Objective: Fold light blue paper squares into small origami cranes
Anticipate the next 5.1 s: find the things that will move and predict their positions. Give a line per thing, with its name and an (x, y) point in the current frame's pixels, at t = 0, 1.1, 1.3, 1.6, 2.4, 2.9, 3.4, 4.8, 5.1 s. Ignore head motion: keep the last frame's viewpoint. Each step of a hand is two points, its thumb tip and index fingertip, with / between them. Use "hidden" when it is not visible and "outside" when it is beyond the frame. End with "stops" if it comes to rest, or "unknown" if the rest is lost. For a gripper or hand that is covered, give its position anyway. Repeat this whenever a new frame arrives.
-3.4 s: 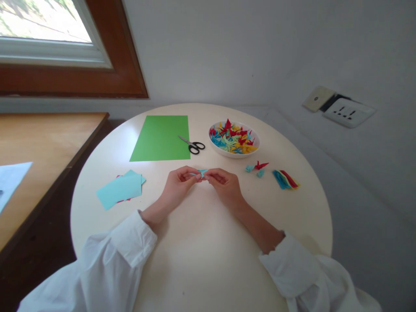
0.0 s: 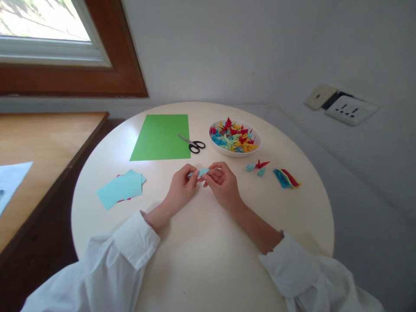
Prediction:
light blue folded origami paper: (202, 173) (206, 180) (206, 180) (206, 180) (206, 182) (207, 181) (203, 182) (207, 181) (207, 181)
left hand: (200, 172)/(198, 178) (207, 176)/(201, 190) (208, 175)/(203, 189) (207, 176)/(204, 189) (207, 177)/(202, 190) (208, 178)/(202, 191) (205, 177)/(201, 190) (205, 177)/(198, 189) (204, 176)/(199, 183)
right hand: (202, 175)/(209, 170) (205, 172)/(211, 189) unknown

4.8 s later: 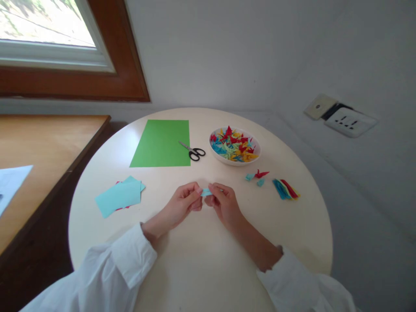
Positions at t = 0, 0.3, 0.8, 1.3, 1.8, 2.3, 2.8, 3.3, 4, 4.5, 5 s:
light blue folded origami paper: (206, 192) (206, 192) (208, 189) (204, 183) (205, 183) (204, 185) (204, 186) (204, 186) (205, 187) (206, 189) (206, 193)
left hand: (204, 189)/(197, 200) (203, 187)/(198, 194) (206, 195)/(205, 193) (203, 186)/(201, 186) (206, 189)/(203, 187) (206, 189)/(203, 189) (206, 189)/(201, 190) (205, 191)/(202, 190) (205, 192)/(203, 191) (206, 193)/(204, 193) (206, 192)/(206, 193)
right hand: (208, 184)/(213, 200) (209, 184)/(215, 198) (207, 184)/(212, 197) (205, 187)/(208, 187) (205, 186)/(204, 185) (204, 186)/(205, 185) (204, 187)/(205, 187) (204, 188)/(207, 183) (205, 188)/(208, 188) (207, 191)/(209, 189) (205, 190)/(208, 191)

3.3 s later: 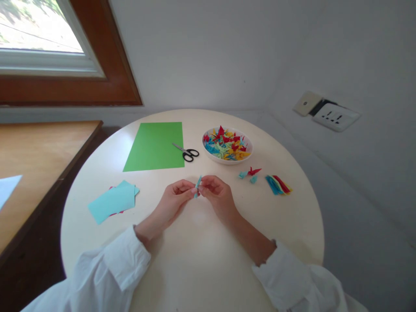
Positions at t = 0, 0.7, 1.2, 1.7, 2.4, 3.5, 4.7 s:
right hand: (198, 188)/(200, 182) (199, 187)/(202, 187) (200, 190)/(202, 188) (199, 189)/(202, 191) stops

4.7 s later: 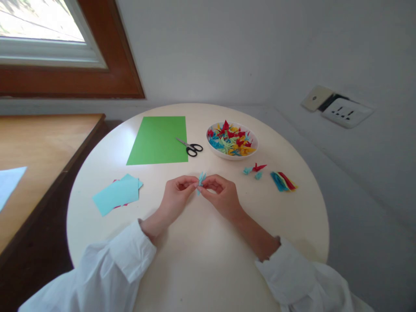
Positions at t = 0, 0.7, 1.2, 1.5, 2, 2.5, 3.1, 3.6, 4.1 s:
left hand: (201, 184)/(199, 182) (201, 184)/(194, 185) (199, 184)/(191, 186) (199, 182)/(195, 181) stops

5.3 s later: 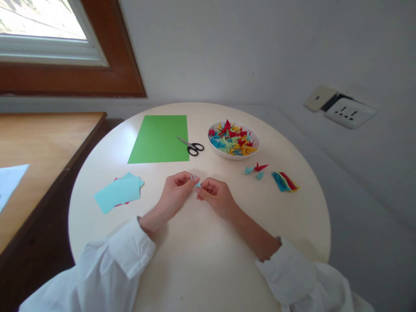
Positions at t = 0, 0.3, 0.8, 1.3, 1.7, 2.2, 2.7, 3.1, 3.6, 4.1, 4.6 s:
light blue folded origami paper: (197, 183) (196, 184) (193, 184) (197, 179) (191, 175) (197, 185) (200, 183) stops
left hand: (202, 179)/(198, 184) (199, 176)/(194, 183) (188, 169)/(185, 175) (202, 180)/(200, 187) (192, 171)/(189, 174) (201, 178)/(198, 178) (200, 180)/(200, 176) (204, 185)/(201, 178) (205, 184)/(200, 180) (206, 184)/(200, 184) (205, 183)/(198, 187)
right hand: (194, 189)/(201, 193) (193, 189)/(199, 194) (193, 189)/(199, 194) (197, 186)/(198, 188) (200, 185)/(199, 179) (201, 186)/(197, 183) (205, 183)/(201, 181) stops

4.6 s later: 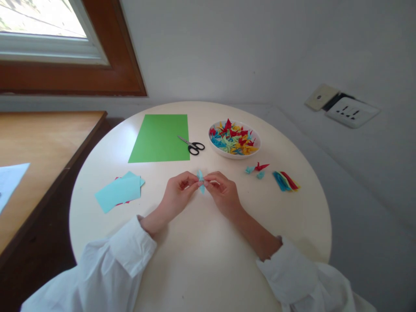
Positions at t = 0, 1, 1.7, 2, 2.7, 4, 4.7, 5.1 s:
left hand: (205, 183)/(199, 186) (206, 182)/(197, 181) (203, 182)/(197, 179) (203, 184)/(198, 180) (208, 188)/(199, 182) (210, 188)/(208, 192) (208, 184)/(204, 184) (206, 183)/(202, 185)

